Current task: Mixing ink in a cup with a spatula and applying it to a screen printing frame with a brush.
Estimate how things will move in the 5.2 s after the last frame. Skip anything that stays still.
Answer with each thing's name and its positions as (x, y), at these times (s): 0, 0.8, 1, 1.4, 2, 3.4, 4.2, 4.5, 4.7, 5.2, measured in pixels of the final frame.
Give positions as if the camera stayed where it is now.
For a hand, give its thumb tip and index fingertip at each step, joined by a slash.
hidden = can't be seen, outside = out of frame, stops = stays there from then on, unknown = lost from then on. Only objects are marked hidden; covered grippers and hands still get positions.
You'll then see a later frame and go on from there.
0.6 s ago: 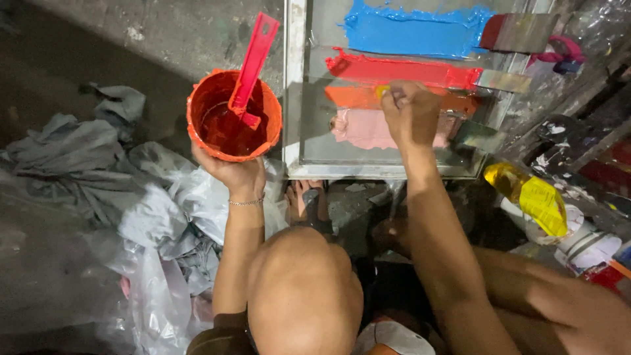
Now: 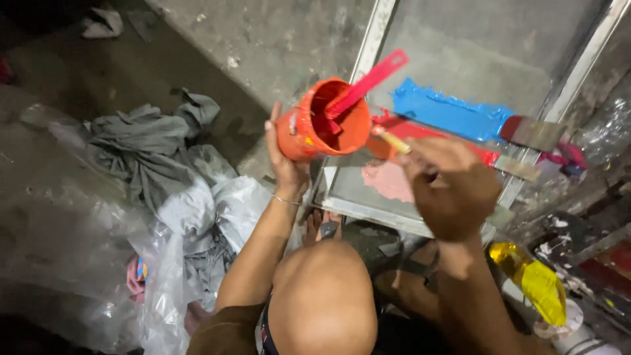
orange ink cup: (323, 122) (344, 122) (343, 120) (342, 124) (321, 118) (334, 161) (327, 151) (329, 150) (336, 157) (330, 160)
red plastic spatula: (361, 89) (397, 92) (393, 85) (393, 91) (357, 84) (412, 159) (410, 189) (406, 214) (395, 203) (359, 169)
small yellow-handled brush: (392, 141) (395, 168) (397, 150) (398, 160) (503, 160) hidden (505, 190) stops
left hand: (268, 123)/(276, 103) (287, 118)/(284, 101) (286, 121)/(286, 105) (284, 124)/(280, 109) (275, 125)/(297, 109) (290, 126)/(306, 94) (284, 124)/(283, 80) (288, 125)/(282, 84) (294, 126)/(300, 92) (292, 131)/(304, 99)
right hand: (399, 153)/(403, 146) (407, 173)/(414, 170) (405, 166)/(416, 161) (403, 171)/(415, 169) (508, 172)/(515, 168) (465, 157)/(477, 112) (453, 225)/(473, 248) (449, 238)/(472, 278) (434, 221)/(444, 260) (392, 185)/(408, 199)

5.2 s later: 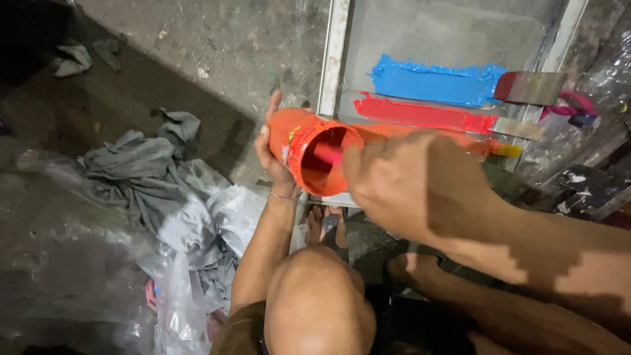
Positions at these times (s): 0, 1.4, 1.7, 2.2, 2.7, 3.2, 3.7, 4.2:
orange ink cup: (313, 150) (320, 148) (321, 151) (319, 146) (322, 152) (326, 154) (327, 151) (334, 130)
red plastic spatula: (332, 156) (340, 162) (335, 180) (340, 148) (352, 144) (359, 143) (365, 151) (412, 153)
left hand: (267, 128)/(276, 92) (271, 128)/(280, 91) (275, 128)/(283, 89) (273, 125)/(282, 87) (275, 129)/(285, 91) (278, 127)/(289, 89) (275, 124)/(284, 87) (274, 109)/(278, 72)
right hand: (368, 168)/(388, 180) (385, 181)/(395, 183) (383, 189)/(394, 191) (386, 180)/(390, 182) (392, 173)/(399, 175) (403, 175)/(405, 171) (396, 172)/(422, 184) (449, 160)/(452, 185)

